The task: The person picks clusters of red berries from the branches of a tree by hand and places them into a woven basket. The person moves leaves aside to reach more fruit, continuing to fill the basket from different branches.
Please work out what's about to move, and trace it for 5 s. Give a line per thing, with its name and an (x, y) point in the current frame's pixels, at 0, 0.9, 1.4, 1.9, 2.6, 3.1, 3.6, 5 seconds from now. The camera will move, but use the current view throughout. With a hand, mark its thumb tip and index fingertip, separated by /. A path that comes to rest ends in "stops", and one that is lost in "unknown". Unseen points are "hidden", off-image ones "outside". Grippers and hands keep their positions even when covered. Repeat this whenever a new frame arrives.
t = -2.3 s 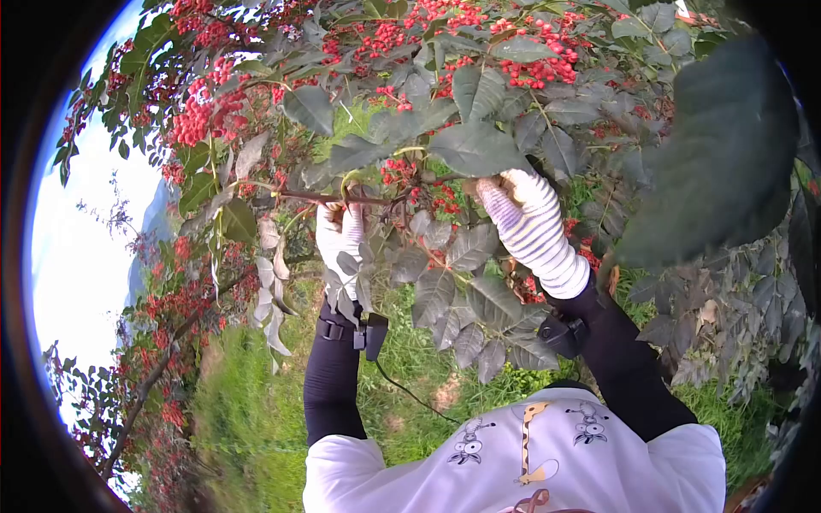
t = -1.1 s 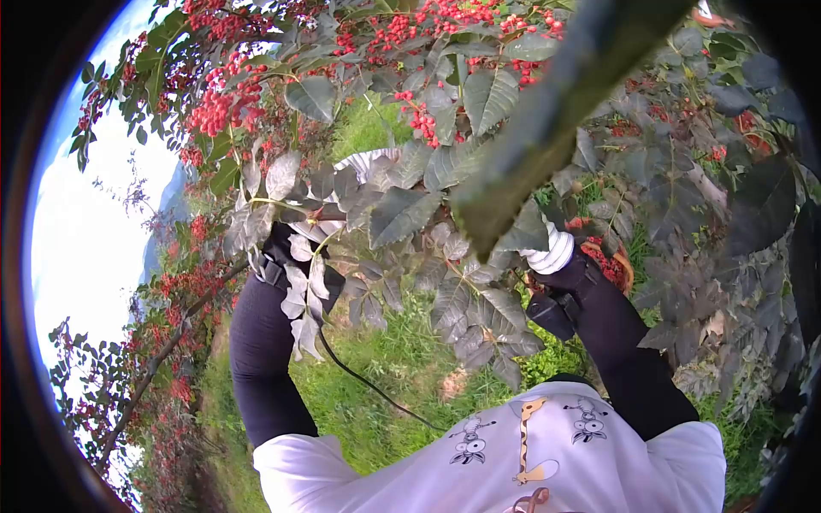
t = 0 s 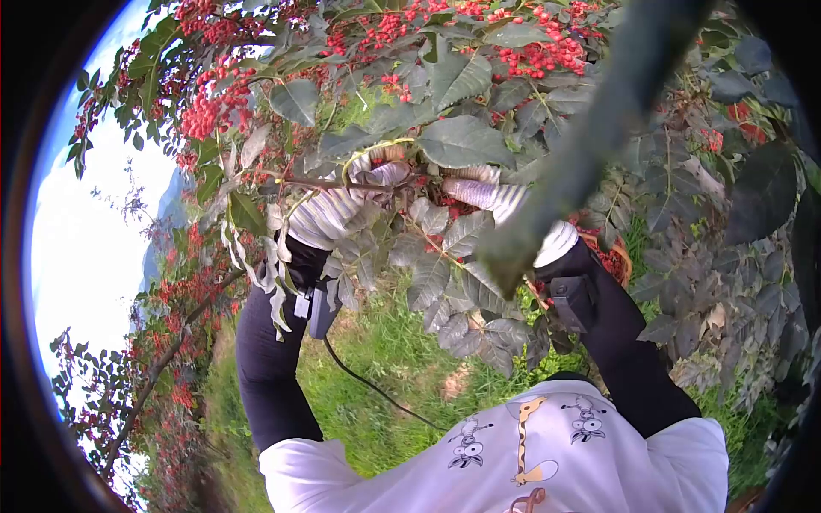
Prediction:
red berry cluster: (382, 162) (377, 203) (386, 211) hidden hidden hidden hidden hidden
red berry cluster: (458, 206) (476, 203) hidden hidden hidden hidden hidden hidden
grey-green leaf sprig: (457, 269) (457, 269) (457, 269) (457, 269) (457, 269) (487, 312) (372, 364) hidden
leafy berry branch: (353, 186) (364, 181) (350, 184) (349, 179) (382, 180) (382, 180) (381, 208) hidden
left hand: (394, 177)/(406, 169) (359, 189)/(370, 176) (405, 224)/(405, 182) (372, 178)/(395, 160) (529, 286)/(529, 276) (429, 345)/(519, 261) (362, 352)/(345, 330) (529, 267)/(499, 201)
right hand: (451, 183)/(431, 171) (471, 185)/(446, 166) (450, 198)/(438, 180) (461, 188)/(436, 182) (614, 273)/(606, 268) (506, 177)/(499, 151) (431, 211)/(454, 159) (601, 234)/(593, 224)

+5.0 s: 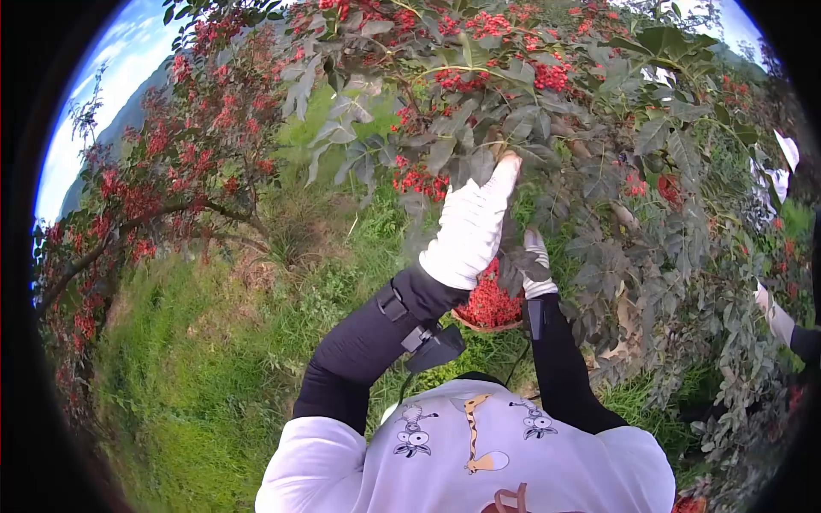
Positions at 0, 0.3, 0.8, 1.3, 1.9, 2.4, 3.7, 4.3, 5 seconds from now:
red berry cluster: (459, 80) (459, 80) (468, 107) (475, 135) (492, 126) (487, 133) (527, 244) hidden hidden
left hand: (505, 193)/(499, 141) (510, 102)/(494, 74) (434, 224)/(455, 208) (462, 207)/(466, 186) (476, 200)/(482, 179) (480, 235)/(487, 216) (513, 278)/(498, 241) (423, 304)/(424, 286) (366, 330)/(365, 318)
right hand: (531, 230)/(524, 224) (550, 228)/(548, 214) (498, 189)/(503, 152) (449, 160)/(483, 100) (475, 145)/(487, 101) (477, 149)/(477, 126) (548, 244)/(551, 212) (510, 278)/(515, 266) (482, 84)/(481, 59)

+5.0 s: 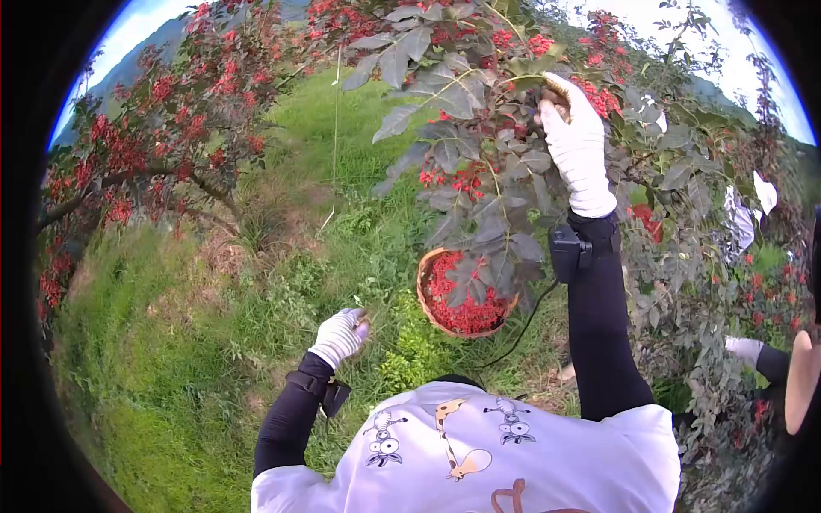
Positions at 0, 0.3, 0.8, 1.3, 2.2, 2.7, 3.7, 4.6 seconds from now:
red berry cluster: (539, 45) (539, 45) (543, 54) (543, 91) (532, 261) hidden hidden hidden
red berry cluster: hidden hidden hidden (442, 166) (442, 166) (442, 166) (421, 158) hidden
dark green leafy twig: hidden hidden hidden hidden hidden hidden (387, 126) (373, 135)
left hand: (364, 324)/(362, 312) (379, 235)/(384, 217) (407, 255)/(415, 243) (398, 285)/(406, 274) (327, 299)/(335, 291) (422, 229)/(424, 205) (410, 135)/(428, 133) (401, 134)/(426, 137)
right hand: (546, 103)/(548, 81) (512, 103)/(515, 101) (528, 104)/(516, 95) (546, 106)/(555, 76) (541, 263)/(546, 246) (493, 249)/(500, 239) (415, 158)/(430, 140) (382, 152)/(436, 155)

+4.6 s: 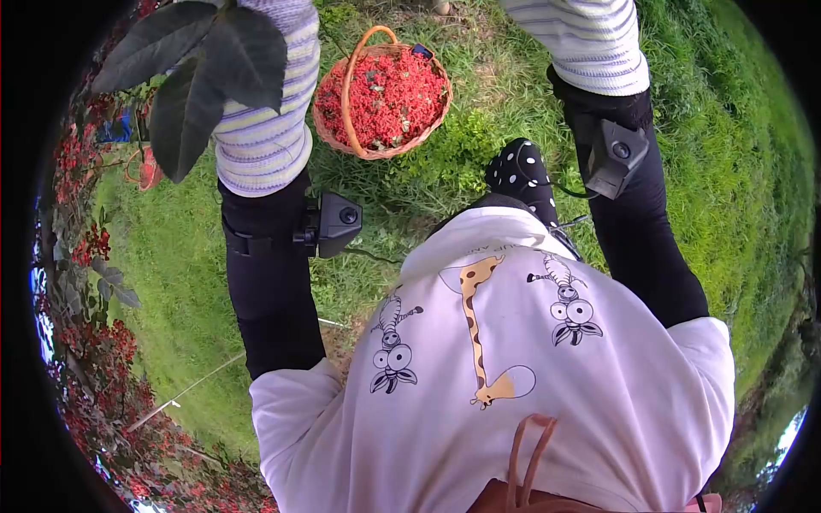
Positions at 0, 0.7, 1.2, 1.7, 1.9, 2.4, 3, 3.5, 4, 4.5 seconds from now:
dark green leafy twig: (212, 58) outside outside outside outside outside outside hidden hidden hidden

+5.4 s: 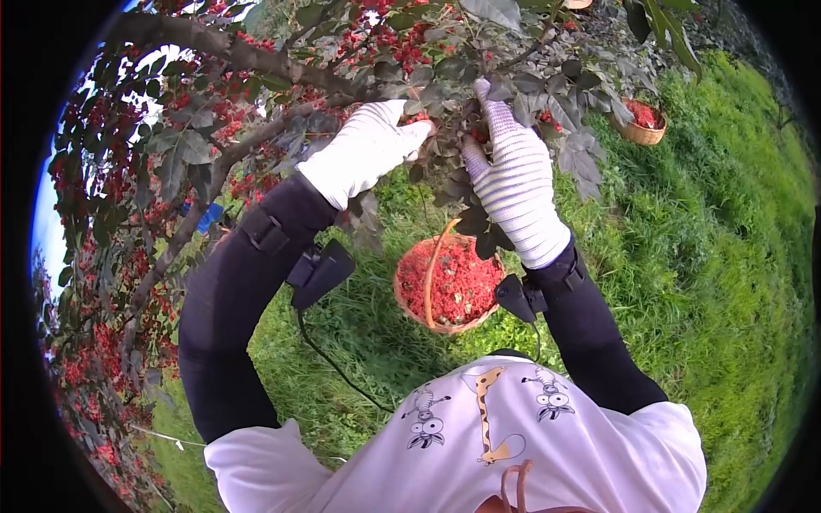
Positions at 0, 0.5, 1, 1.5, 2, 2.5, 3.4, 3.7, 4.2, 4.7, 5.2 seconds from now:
red berry cluster: (418, 122) (418, 145) hidden hidden hidden hidden hidden hidden hidden hidden hidden
red berry cluster: (549, 121) (549, 121) (549, 121) (549, 121) (549, 121) (549, 121) (563, 140) (572, 145) (569, 170) (552, 148) (565, 156)
dark green leafy twig: (485, 218) (485, 218) (485, 218) (531, 138) (530, 145) (539, 140) (540, 137) (541, 135) (546, 160) (529, 167) (529, 164)
left hand: (430, 133)/(428, 131) (426, 161)/(433, 158) (465, 263)/(459, 236) (539, 175)/(516, 153) (537, 166)/(528, 144) (530, 148)/(535, 130) unknown
right hand: (474, 146)/(483, 87) (548, 152)/(548, 129) (580, 192)/(581, 181) (598, 118)/(594, 85) (585, 124)/(567, 119) (563, 157)/(610, 111) (547, 130)/(572, 91) (555, 139)/(582, 92) (584, 148)/(573, 128) (578, 133)/(546, 116) (575, 123)/(557, 115)

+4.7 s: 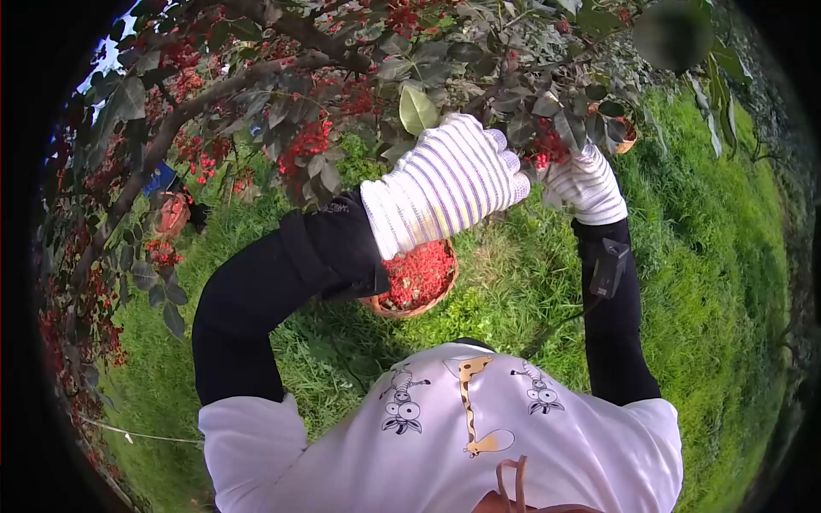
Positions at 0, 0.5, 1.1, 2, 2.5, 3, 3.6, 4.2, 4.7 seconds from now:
red berry cluster: (548, 144) (553, 154) (545, 239) hidden hidden hidden hidden hidden hidden
red berry cluster: hidden hidden hidden (310, 132) (319, 148) (297, 184) (328, 246) hidden hidden
dark green leafy twig: (520, 160) (525, 157) (525, 160) (492, 215) stops
left hand: (503, 192)/(502, 179) (503, 183)/(504, 165) (499, 193)/(528, 159) (334, 125)/(321, 120) (337, 148)/(308, 150) (275, 177)/(291, 168) (336, 247)/(335, 245) (408, 247)/(408, 232) (369, 300)/(379, 284)
right hand: (581, 135)/(545, 110) (570, 123)/(551, 111) (550, 220)/(540, 207) (378, 256)/(363, 243) (437, 271)/(423, 258) (440, 262)/(422, 248) (384, 192)/(380, 183) (454, 240)/(453, 219) (336, 157)/(320, 160)

